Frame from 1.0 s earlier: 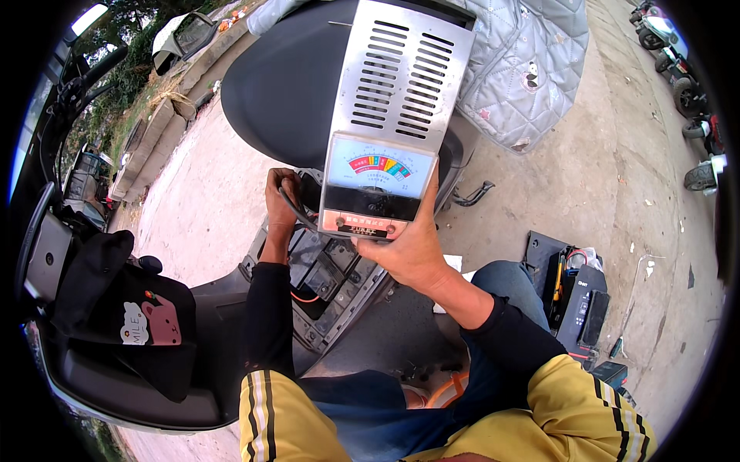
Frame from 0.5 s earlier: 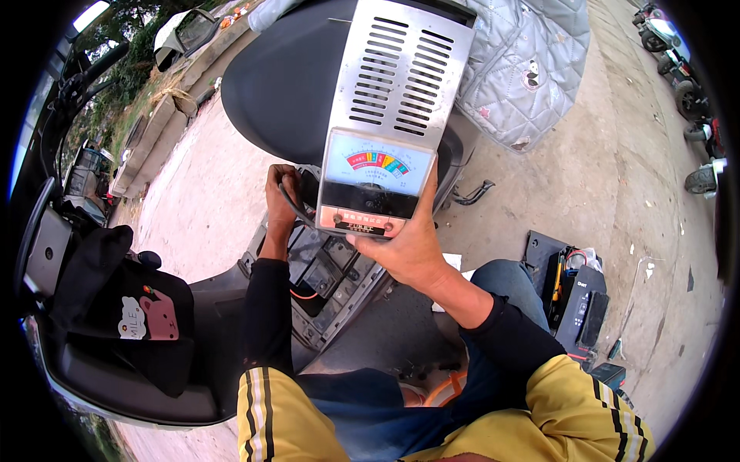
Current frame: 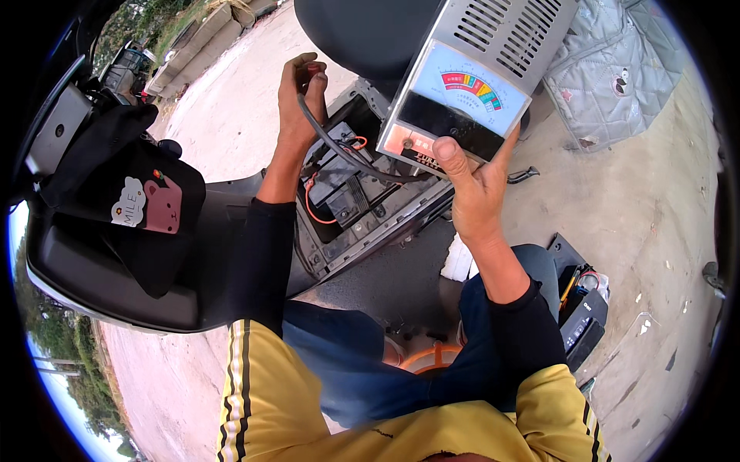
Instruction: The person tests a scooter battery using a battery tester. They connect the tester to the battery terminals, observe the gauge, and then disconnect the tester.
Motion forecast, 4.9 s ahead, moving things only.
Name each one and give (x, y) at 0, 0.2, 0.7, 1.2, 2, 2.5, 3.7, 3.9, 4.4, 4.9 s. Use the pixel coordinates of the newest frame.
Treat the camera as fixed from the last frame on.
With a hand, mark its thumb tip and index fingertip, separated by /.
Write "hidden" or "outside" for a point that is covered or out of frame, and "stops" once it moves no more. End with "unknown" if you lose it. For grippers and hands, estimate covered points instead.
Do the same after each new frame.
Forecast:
silver battery tester with gauge: (480, 72) (483, 67) (472, 78) (469, 85) (548, 152) (673, 257) (629, 200) (607, 215) (598, 234) (587, 236)
red tester clamp: (310, 73) (315, 159) (384, 194) (444, 226) (444, 226) hidden (522, 238) (510, 231) stops
black tester clamp: hidden hidden hidden (320, 141) (326, 254) (392, 216) (515, 223) (502, 218) (510, 216) (510, 216)
left hand: (318, 75)/(314, 62) (327, 176)/(318, 145) (317, 166)/(311, 149) (304, 127)/(322, 140) (359, 264)/(363, 249) (411, 251)/(420, 227) (341, 283)/(343, 269) (337, 286)/(339, 272) (338, 285)/(340, 272) (342, 281)/(345, 266)
right hand: (443, 142)/(507, 95) (455, 136)/(510, 91) (451, 140)/(497, 98) (458, 144)/(493, 107) (476, 223)/(543, 151) (626, 299)/(667, 226) (628, 195)/(624, 196) (605, 209)/(602, 213) (594, 226)/(593, 230) (583, 231)/(579, 235)

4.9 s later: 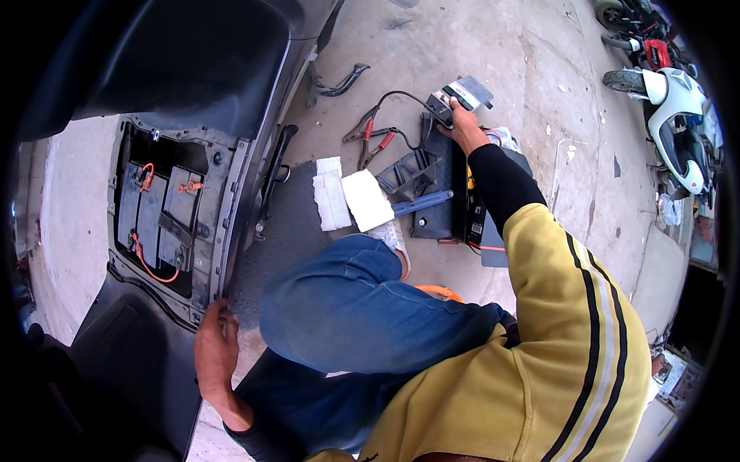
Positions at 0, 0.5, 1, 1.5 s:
silver battery tester with gauge: (459, 99) (459, 114) stops
left hand: (232, 322)/(224, 305) (225, 319)/(221, 308) (271, 306)/(264, 294) (350, 321)/(350, 300)
right hand: (452, 97)/(450, 103) (450, 130)/(452, 126) (237, 334)/(239, 318) (284, 350)/(301, 330)

